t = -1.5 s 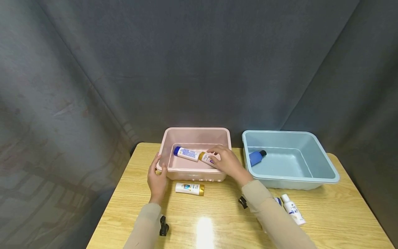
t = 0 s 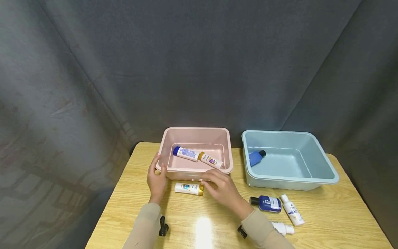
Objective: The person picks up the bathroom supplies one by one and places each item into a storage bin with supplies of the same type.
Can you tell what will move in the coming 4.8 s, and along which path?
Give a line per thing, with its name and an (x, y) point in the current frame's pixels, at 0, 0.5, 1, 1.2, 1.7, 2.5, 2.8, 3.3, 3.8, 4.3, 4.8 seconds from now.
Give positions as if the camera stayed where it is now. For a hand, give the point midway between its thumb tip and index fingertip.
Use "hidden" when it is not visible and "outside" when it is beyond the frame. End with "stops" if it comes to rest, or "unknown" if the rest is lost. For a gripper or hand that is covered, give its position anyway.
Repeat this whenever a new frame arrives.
right hand: (202, 182) (198, 191) (197, 194) (196, 193) (197, 191) (194, 190) (192, 191) (192, 191) (193, 193) stops

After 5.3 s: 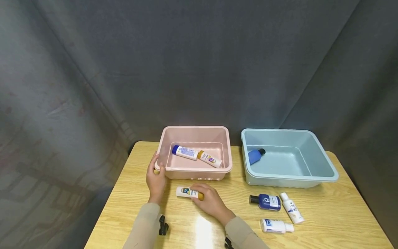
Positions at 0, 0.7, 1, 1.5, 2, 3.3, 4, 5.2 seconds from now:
white shampoo bottle with gold cap and teal label: (190, 193) (191, 193) (191, 193) (193, 191) (194, 186) (195, 168) (192, 159) (191, 160)
right hand: (192, 196) (194, 196) (195, 196) (197, 195) (198, 191) (199, 170) (195, 160) (192, 161)

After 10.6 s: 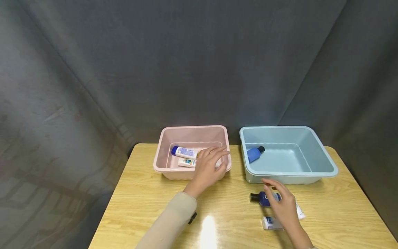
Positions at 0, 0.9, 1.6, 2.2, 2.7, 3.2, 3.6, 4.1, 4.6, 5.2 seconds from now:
white bottle with white cap and square blue label: (275, 223) (275, 223) (275, 223) (275, 223) (275, 223) (285, 222) (282, 221) (281, 221) (286, 223) (284, 221)
left hand: (230, 157) (255, 160) stops
right hand: (267, 185) (281, 197) (287, 203) (287, 211) (282, 217) (276, 219) (276, 221) (273, 225) stops

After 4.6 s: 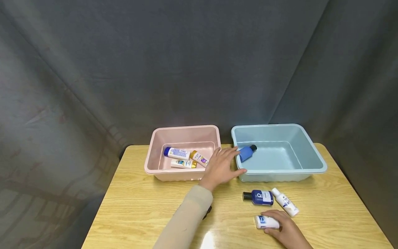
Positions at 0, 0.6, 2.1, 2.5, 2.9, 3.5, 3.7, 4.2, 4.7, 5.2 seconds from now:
white bottle with white cap and square blue label: (269, 223) (268, 221) (272, 208) (273, 201) (274, 196) (274, 187) (273, 183) (269, 175) (267, 169) (270, 161)
right hand: (266, 226) (265, 224) (271, 210) (273, 203) (272, 198) (274, 188) (273, 185) (269, 177) (267, 171) (268, 163)

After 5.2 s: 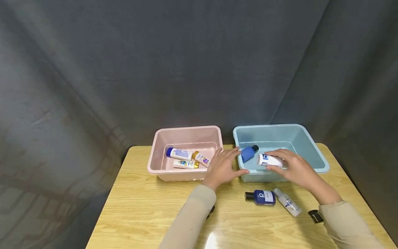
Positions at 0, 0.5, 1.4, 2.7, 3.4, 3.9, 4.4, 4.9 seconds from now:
white bottle with white cap and square blue label: (271, 160) (271, 157) (269, 156) (262, 157) (258, 166) stops
right hand: (270, 163) (270, 158) (268, 157) (262, 159) (260, 156) (260, 154) (265, 157) (270, 163)

